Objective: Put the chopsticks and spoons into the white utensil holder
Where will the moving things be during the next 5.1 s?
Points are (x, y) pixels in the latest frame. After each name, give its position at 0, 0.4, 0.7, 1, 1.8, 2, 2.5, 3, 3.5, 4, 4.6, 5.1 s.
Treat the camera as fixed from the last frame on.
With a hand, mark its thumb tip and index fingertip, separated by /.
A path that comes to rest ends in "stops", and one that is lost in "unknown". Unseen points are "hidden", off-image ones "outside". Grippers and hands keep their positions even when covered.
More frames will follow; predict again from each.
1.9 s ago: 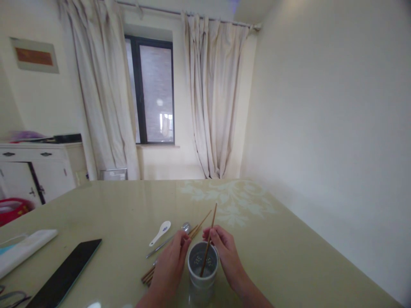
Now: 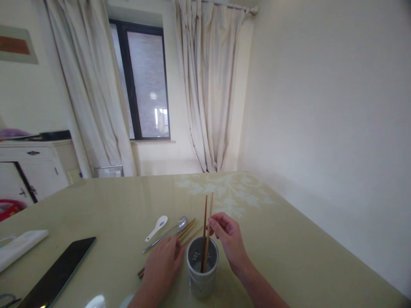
wooden chopstick: hidden (189, 228) (198, 229) (241, 206) (208, 232) stops
wooden chopstick: hidden hidden hidden hidden (190, 232) (201, 229) (242, 210) (212, 232) (215, 233) stops
wooden chopstick: hidden hidden hidden hidden hidden hidden hidden (187, 230) (199, 229) (241, 215) (210, 229) (210, 229)
wooden chopstick: hidden hidden hidden hidden hidden hidden hidden hidden (168, 250) (168, 250) (185, 239) (201, 227)
left hand: (180, 247)/(181, 251) (182, 238)/(186, 241) (191, 239)/(197, 235) (177, 235)/(182, 235) (187, 236)/(189, 241) (188, 237)/(193, 238) (173, 243)/(173, 248) (183, 237)/(184, 241) (188, 239)/(193, 235) (172, 241)/(173, 245) (180, 238)/(181, 244) (186, 234)/(189, 236)
right hand: (209, 218)/(209, 225) (208, 218)/(207, 231) (201, 225)/(199, 232) (247, 199)/(243, 202) (206, 221)/(205, 232) (208, 219)/(206, 223) (249, 199)/(243, 190) (216, 215)/(209, 233) (211, 215)/(210, 221) (251, 199)/(244, 198) (222, 214)/(212, 232) (218, 211)/(215, 215)

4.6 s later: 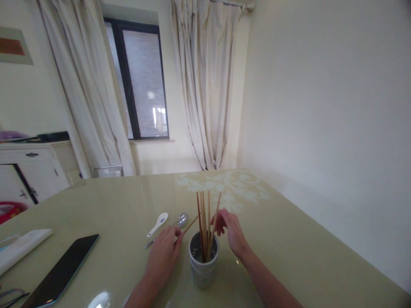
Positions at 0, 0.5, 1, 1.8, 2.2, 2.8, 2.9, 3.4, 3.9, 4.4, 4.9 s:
large metal spoon: (161, 244) (161, 244) (161, 233) (162, 217) (211, 236) (216, 234) (213, 238) (209, 234) (204, 229) stops
long slender metal spoon: (173, 225) (173, 225) (173, 225) (173, 225) (173, 225) (173, 225) (175, 229) (169, 218) (180, 232) (221, 222) (192, 225)
wooden chopstick: (184, 231) (200, 220) (239, 207) (212, 226) hidden hidden hidden hidden hidden hidden hidden
left hand: (181, 233)/(182, 239) (187, 229)/(190, 231) (169, 235)/(172, 235) (171, 223)/(168, 222) (190, 247)/(196, 239) (168, 235)/(171, 235) (169, 235)/(171, 238) (167, 225)/(168, 229) (175, 242)/(179, 234) (188, 238)/(192, 231) (185, 232)/(189, 230)
right hand: (220, 209)/(211, 226) (217, 206)/(214, 211) (254, 192)/(250, 189) (215, 215)/(220, 227) (215, 233)/(208, 231) (220, 222)/(215, 231) (214, 227)/(211, 235) (210, 227)/(204, 222) (213, 233)/(208, 220) (239, 209)/(231, 214) (205, 225)/(203, 222)

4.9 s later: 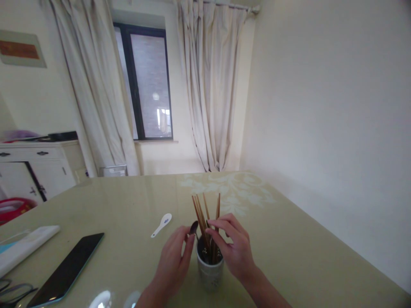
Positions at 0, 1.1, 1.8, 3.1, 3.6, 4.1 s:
white utensil holder: (210, 265) (210, 265) (204, 242) (259, 213) stops
white ceramic soup spoon: (162, 224) (229, 230) (199, 246) stops
left hand: (189, 234)/(193, 232) (199, 262)/(194, 234) (205, 257)/(203, 232) (203, 260)/(212, 249) unknown
right hand: (210, 228)/(208, 224) (241, 219)/(234, 217) (196, 259)/(203, 217) (176, 271)/(181, 256) (173, 277)/(187, 256) (175, 286)/(188, 259)

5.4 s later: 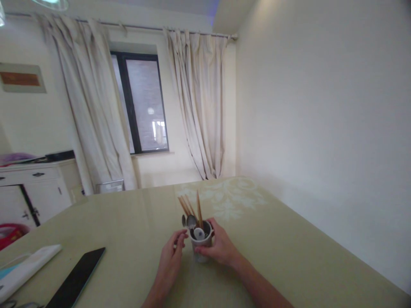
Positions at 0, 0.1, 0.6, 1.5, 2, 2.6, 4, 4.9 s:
white utensil holder: (202, 243) (196, 248) (191, 262) (191, 262) (191, 260) (192, 255) (198, 243) (193, 255)
bunch of wooden chopsticks: (194, 215) (194, 215) (177, 232) (167, 212) (159, 227) (157, 232) (159, 228) (159, 228)
left hand: (185, 232)/(187, 234) (180, 231)/(185, 231) (180, 228)/(182, 220) (163, 191)/(166, 193) (161, 210)/(160, 209) (151, 243)/(157, 241) (177, 226)/(183, 223) (188, 230)/(189, 233)
right hand: (196, 251)/(200, 228) (189, 261)/(195, 233) (187, 280)/(187, 242) (187, 279)/(187, 244) (187, 277)/(187, 244) (188, 271)/(189, 240) (190, 255)/(200, 220) (195, 245)/(188, 235)

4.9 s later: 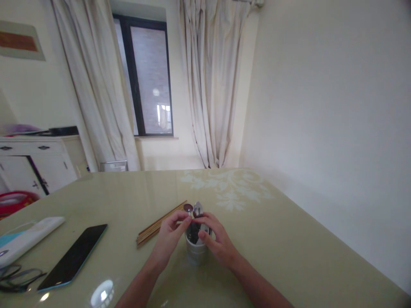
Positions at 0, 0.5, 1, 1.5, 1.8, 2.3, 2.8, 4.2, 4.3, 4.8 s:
large metal spoon: (198, 214) (202, 213) (202, 213) (201, 215) (200, 214) (207, 213) (218, 203) (202, 205) (200, 207) (172, 203)
long slender metal spoon: (189, 214) (189, 215) (168, 212) (154, 209) (157, 213) (164, 220) stops
left hand: (192, 217)/(192, 220) (192, 217)/(192, 220) (163, 204)/(167, 207) (152, 212)/(156, 211) (154, 215)/(159, 216) (155, 217)/(162, 217) (169, 223)/(168, 217) (188, 221)/(193, 214) (187, 221)/(192, 213) (167, 211)/(170, 211)
right hand: (199, 234)/(192, 222) (205, 228)/(196, 217) (202, 230)/(195, 220) (202, 231)/(195, 220) (203, 231)/(195, 220) (217, 217)/(207, 207) (239, 201)/(229, 196) (219, 210)/(207, 204) (218, 211)/(205, 206) (215, 212)/(203, 209)

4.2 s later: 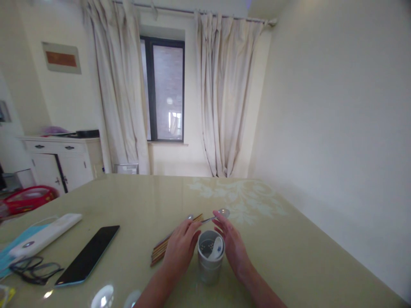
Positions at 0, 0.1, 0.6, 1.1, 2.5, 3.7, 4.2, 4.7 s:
white ceramic soup spoon: (217, 248) (217, 248) (217, 248) (217, 248) (207, 248) (218, 219) (206, 221) (171, 217)
large metal spoon: (215, 216) (212, 217) (183, 211) (171, 217) (175, 230) stops
left hand: (197, 231)/(201, 224) (196, 231)/(201, 223) (176, 218)/(179, 218) (162, 220)/(165, 223) (203, 231)/(210, 230) (197, 226)/(205, 228) (198, 223)/(198, 220) (165, 214)/(164, 218)
right hand: (230, 222)/(217, 215) (229, 223)/(215, 217) (226, 225)/(212, 220) (229, 228)/(215, 231) (209, 263)/(206, 246) (235, 220)/(226, 210) (225, 226)/(215, 215) (224, 227)/(214, 216)

